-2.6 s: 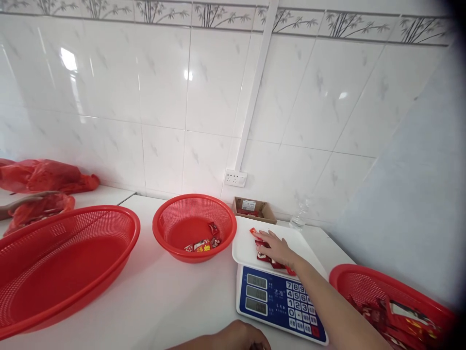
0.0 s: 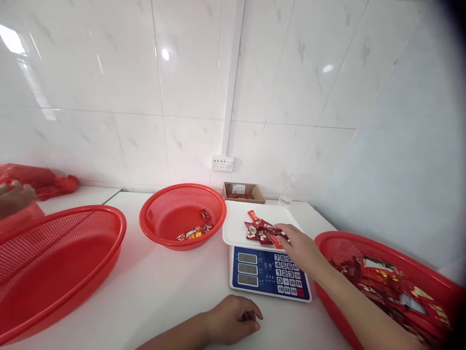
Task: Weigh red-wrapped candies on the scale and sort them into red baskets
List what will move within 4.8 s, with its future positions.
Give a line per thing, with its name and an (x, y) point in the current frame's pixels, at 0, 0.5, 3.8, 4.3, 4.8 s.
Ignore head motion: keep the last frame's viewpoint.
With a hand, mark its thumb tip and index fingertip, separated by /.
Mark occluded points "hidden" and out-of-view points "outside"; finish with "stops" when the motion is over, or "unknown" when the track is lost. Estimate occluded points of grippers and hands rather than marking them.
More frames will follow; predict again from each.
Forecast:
left hand: (259, 328)/(263, 321) (259, 330)/(263, 322) (332, 245)/(326, 237) (294, 234)/(280, 217) (293, 239)/(276, 221)
right hand: (284, 235)/(276, 229) (271, 226)/(267, 220) (334, 298)/(318, 294) (333, 300)/(324, 304) (332, 297)/(321, 296)

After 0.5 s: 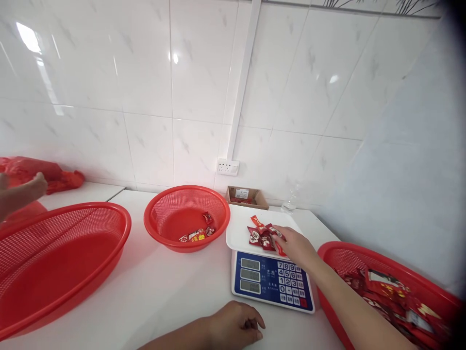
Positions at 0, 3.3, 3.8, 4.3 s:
left hand: (262, 340)/(266, 332) (339, 257)/(333, 248) (300, 243)/(285, 225) (299, 248)/(281, 228)
right hand: (276, 233)/(272, 227) (339, 312)/(323, 306) (339, 314)/(329, 317) (338, 311)/(325, 309)

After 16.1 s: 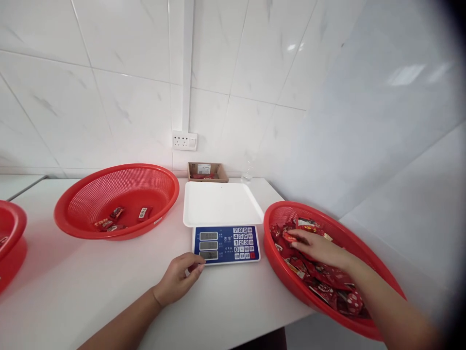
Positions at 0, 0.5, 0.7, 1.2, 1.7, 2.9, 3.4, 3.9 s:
red and gold candy packet: hidden hidden (292, 229) (294, 230) (294, 225) (223, 212) stops
right hand: (293, 243)/(286, 232) (287, 247)/(275, 230) (287, 232)/(286, 221) (293, 223)/(289, 226) (291, 219)/(287, 218) unknown

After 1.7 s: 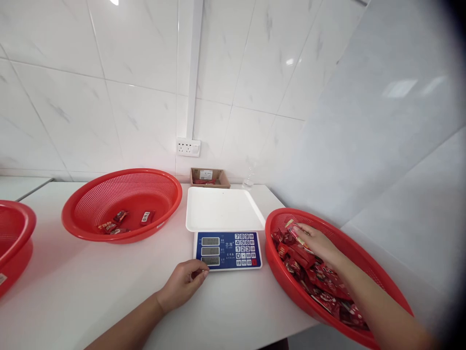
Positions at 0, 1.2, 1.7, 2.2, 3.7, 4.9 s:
red and gold candy packet: (296, 231) (224, 218) stops
handful of small red candies: hidden hidden hidden hidden (300, 234) (233, 214)

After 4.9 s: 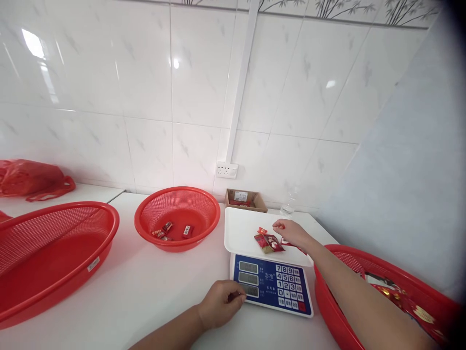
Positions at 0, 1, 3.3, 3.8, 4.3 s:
right hand: (271, 226)/(273, 229) (267, 213)/(268, 215) (336, 274)/(337, 275) (320, 287)/(324, 290) (340, 268)/(340, 276)

